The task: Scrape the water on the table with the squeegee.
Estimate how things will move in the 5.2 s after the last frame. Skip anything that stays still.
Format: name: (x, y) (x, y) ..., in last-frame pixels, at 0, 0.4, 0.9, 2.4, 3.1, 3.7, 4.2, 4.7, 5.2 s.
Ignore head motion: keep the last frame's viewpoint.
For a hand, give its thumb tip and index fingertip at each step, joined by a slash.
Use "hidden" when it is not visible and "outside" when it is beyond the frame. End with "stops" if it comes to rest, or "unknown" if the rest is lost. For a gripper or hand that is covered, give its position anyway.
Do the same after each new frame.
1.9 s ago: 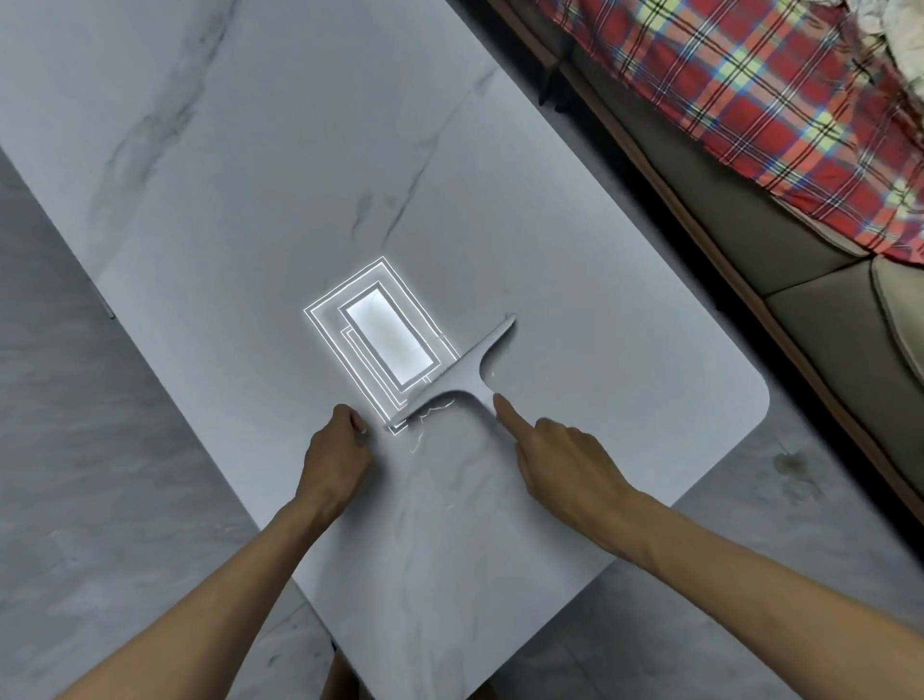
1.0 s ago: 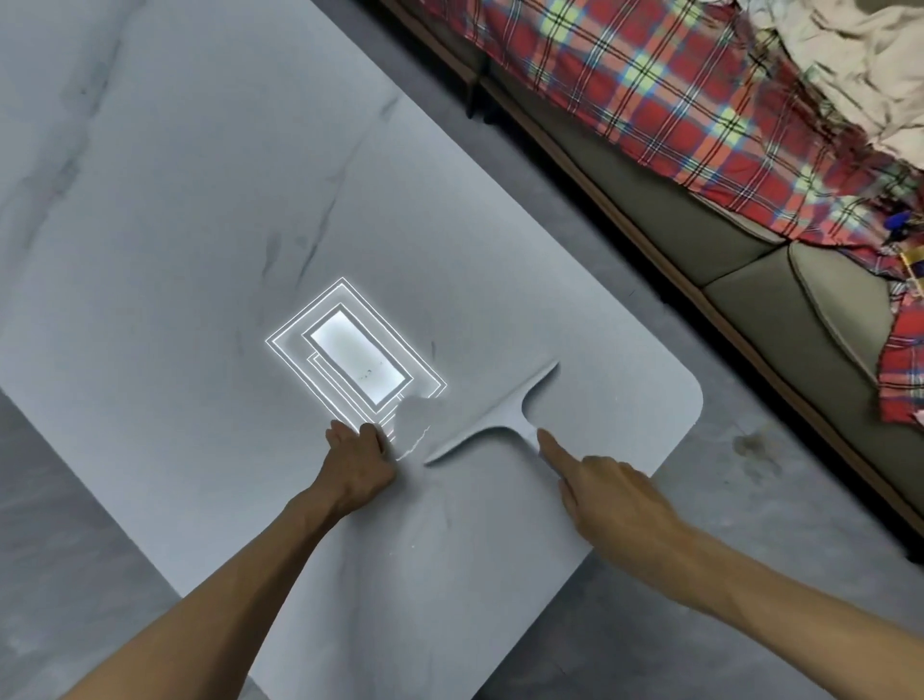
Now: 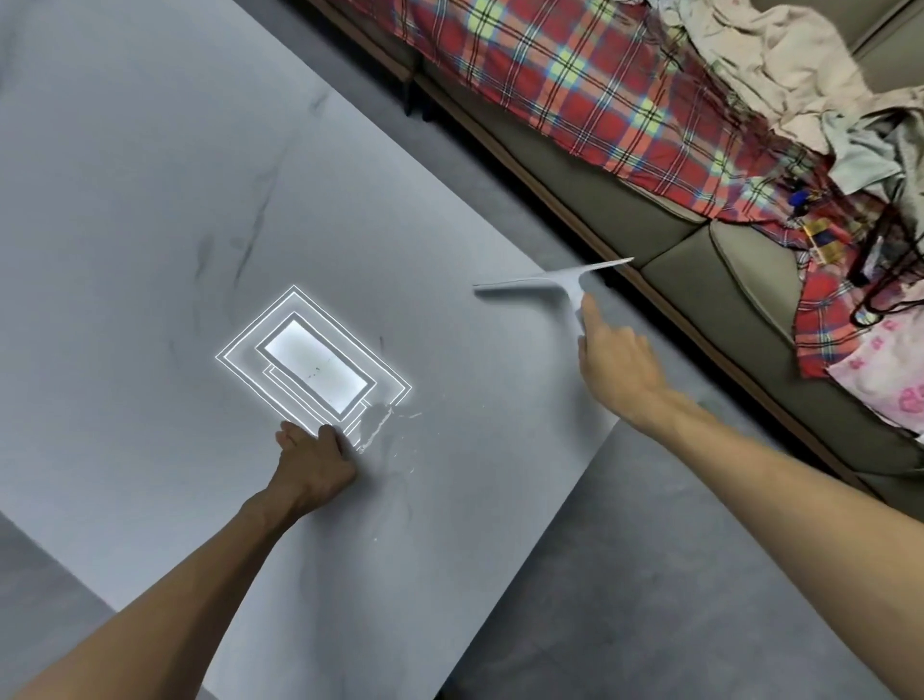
white squeegee: (570, 283) (537, 406) (602, 376) (462, 312) (350, 488) (375, 437) (355, 501) (312, 556) (249, 566)
left hand: (332, 455)/(326, 434) (327, 463)/(322, 450) (307, 512)/(311, 498) (195, 560)/(203, 541) (205, 605)/(211, 582) (194, 649)/(202, 630) outside/(179, 677) outside outside/(183, 688)
right hand: (592, 339)/(590, 299) (557, 475)/(554, 417) (581, 466)/(616, 394) (440, 358)/(466, 318) (404, 584)/(379, 501) (407, 514)/(391, 446) (389, 564)/(369, 503) (390, 636)/(350, 567) (316, 627)/(278, 562)

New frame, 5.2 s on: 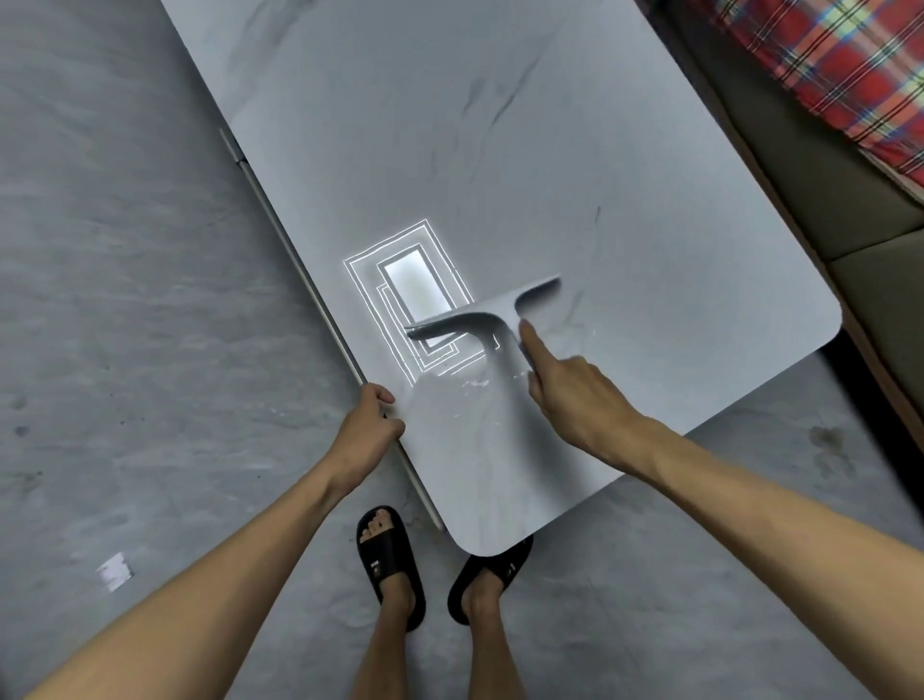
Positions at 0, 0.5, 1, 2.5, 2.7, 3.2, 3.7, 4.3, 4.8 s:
white squeegee: (502, 307) (506, 403) (455, 412) (573, 329) (552, 268) (669, 336) (681, 369) (564, 254) (551, 368)
left hand: (397, 428)/(395, 404) (380, 421)/(376, 398) (388, 432)/(398, 408) (430, 426)/(440, 415) (424, 429)/(433, 415) (433, 447)/(444, 432) (438, 455)/(446, 437) (426, 457)/(437, 437) (420, 459)/(431, 445)
right hand: (539, 374)/(524, 314) (575, 464)/(535, 403) (537, 438)/(487, 404) (630, 364)/(608, 330) (593, 316)/(581, 283) (699, 381)/(693, 346) (665, 428)/(673, 381) (565, 325)/(573, 271) (601, 443)/(578, 379)

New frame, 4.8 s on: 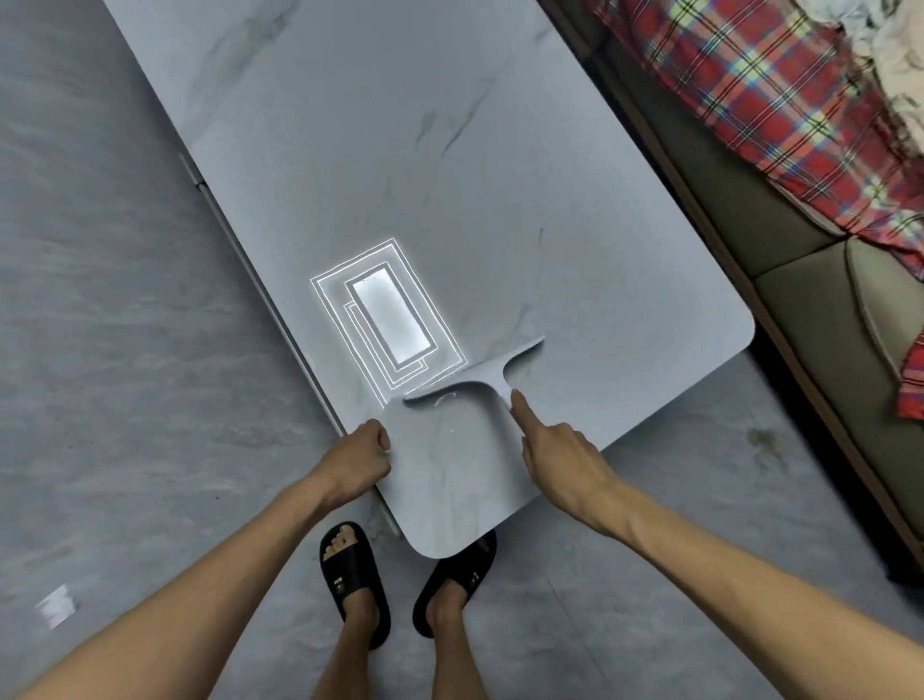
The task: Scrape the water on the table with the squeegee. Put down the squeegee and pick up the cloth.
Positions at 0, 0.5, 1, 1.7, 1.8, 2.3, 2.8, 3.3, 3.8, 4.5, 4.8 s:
white squeegee: (491, 374) (536, 365) (225, 359) hidden hidden hidden outside outside outside stops
left hand: (374, 464)/(385, 450) (377, 422)/(385, 423) (325, 416)/(376, 475) unknown
right hand: (538, 440)/(517, 384) (572, 437)/(556, 396) (242, 503)/(287, 390) unknown

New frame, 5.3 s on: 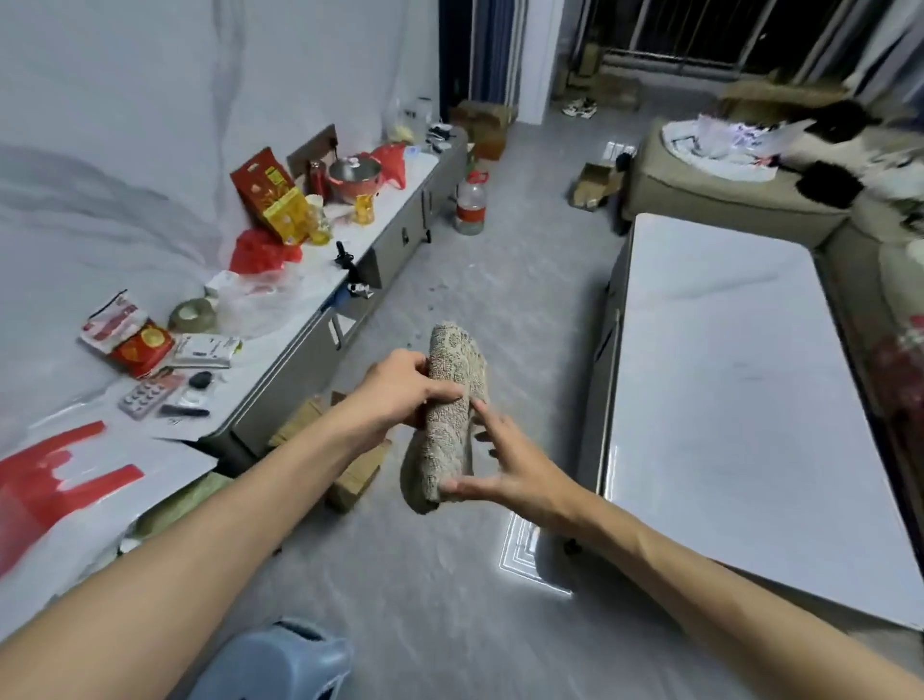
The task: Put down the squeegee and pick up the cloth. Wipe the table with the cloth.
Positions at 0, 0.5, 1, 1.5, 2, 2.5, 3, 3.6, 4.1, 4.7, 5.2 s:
gray-brown cloth: (446, 416) (700, 424) (785, 521) (831, 503) (795, 502) (670, 452) (654, 468) (793, 526) (753, 529) (652, 513) (812, 553)
left hand: (479, 395)/(468, 386) (738, 408)/(724, 403) (744, 437)/(746, 441) (720, 450)/(717, 448) (646, 438)/(631, 438) (621, 430)/(616, 437) (623, 447)/(611, 455) (662, 475)/(635, 467) (639, 458)/(627, 458) (640, 469)/(626, 464) (714, 513)/(700, 507)
right hand: (453, 481)/(462, 396) (730, 444)/(714, 402) (835, 506)/(837, 505) (840, 498)/(843, 496) (771, 477)/(777, 474) (652, 451)/(649, 444) (635, 476)/(633, 479) (767, 520)/(770, 528) (723, 493)/(728, 505) (634, 526)/(622, 504) (793, 553)/(788, 532)

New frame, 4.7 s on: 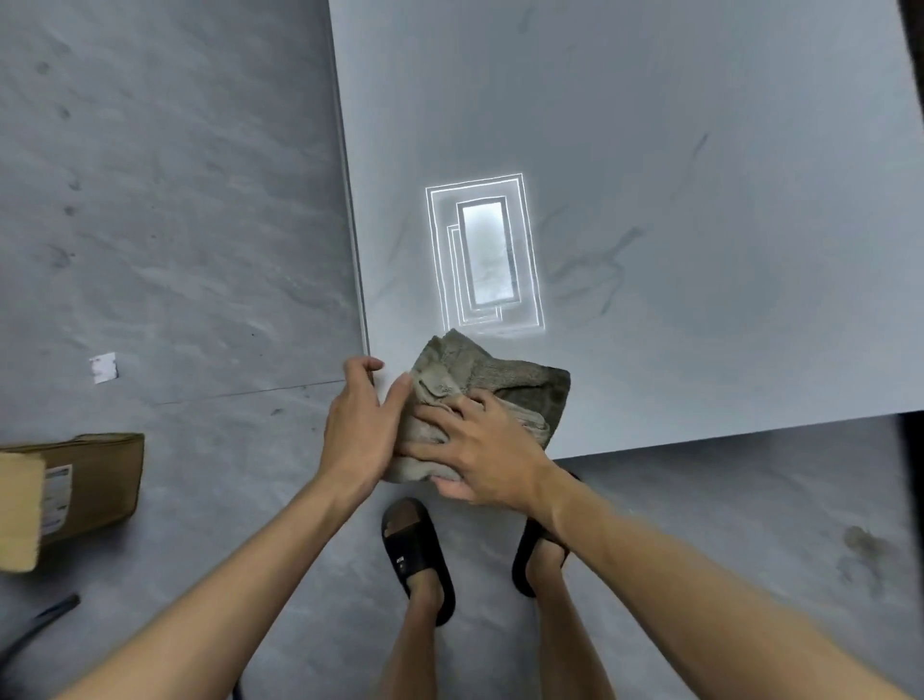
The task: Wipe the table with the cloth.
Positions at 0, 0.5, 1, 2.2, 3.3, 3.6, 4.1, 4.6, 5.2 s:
gray-brown cloth: (479, 404) (780, 341) (903, 340) (553, 255) (679, 297) (473, 395) (905, 274) (639, 200) (581, 203)
left hand: (403, 372)/(380, 363) (578, 384)/(553, 374) (639, 379)/(619, 370) (441, 361)/(436, 342) (407, 363)/(397, 342) (408, 354)/(404, 329) (573, 328)/(573, 316) (570, 333)/(580, 319) (479, 336)/(489, 325)
right hand: (436, 474)/(405, 441) (735, 378)/(724, 334) (855, 308)/(896, 296) (552, 312)/(514, 281) (604, 312)/(629, 271) (433, 475)/(401, 429) (855, 252)/(872, 230) (631, 261)/(596, 225) (533, 242)/(525, 193)

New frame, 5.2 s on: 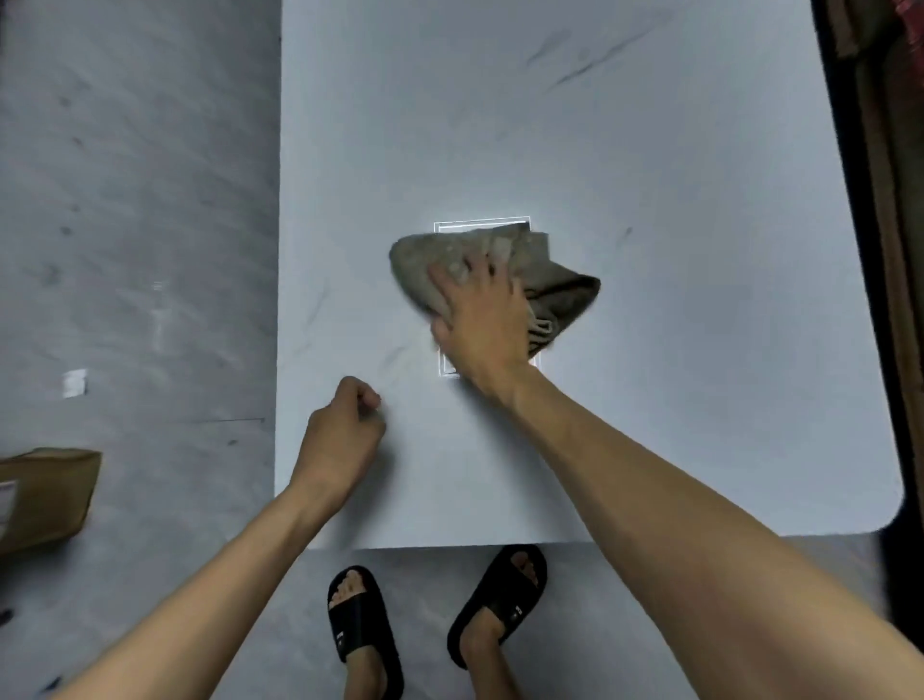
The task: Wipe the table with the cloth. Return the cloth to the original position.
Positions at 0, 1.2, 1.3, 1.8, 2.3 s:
gray-brown cloth: (494, 286) outside outside outside outside
left hand: (367, 415)/(378, 405) outside outside outside outside
right hand: (443, 321)/(439, 272) outside outside outside outside

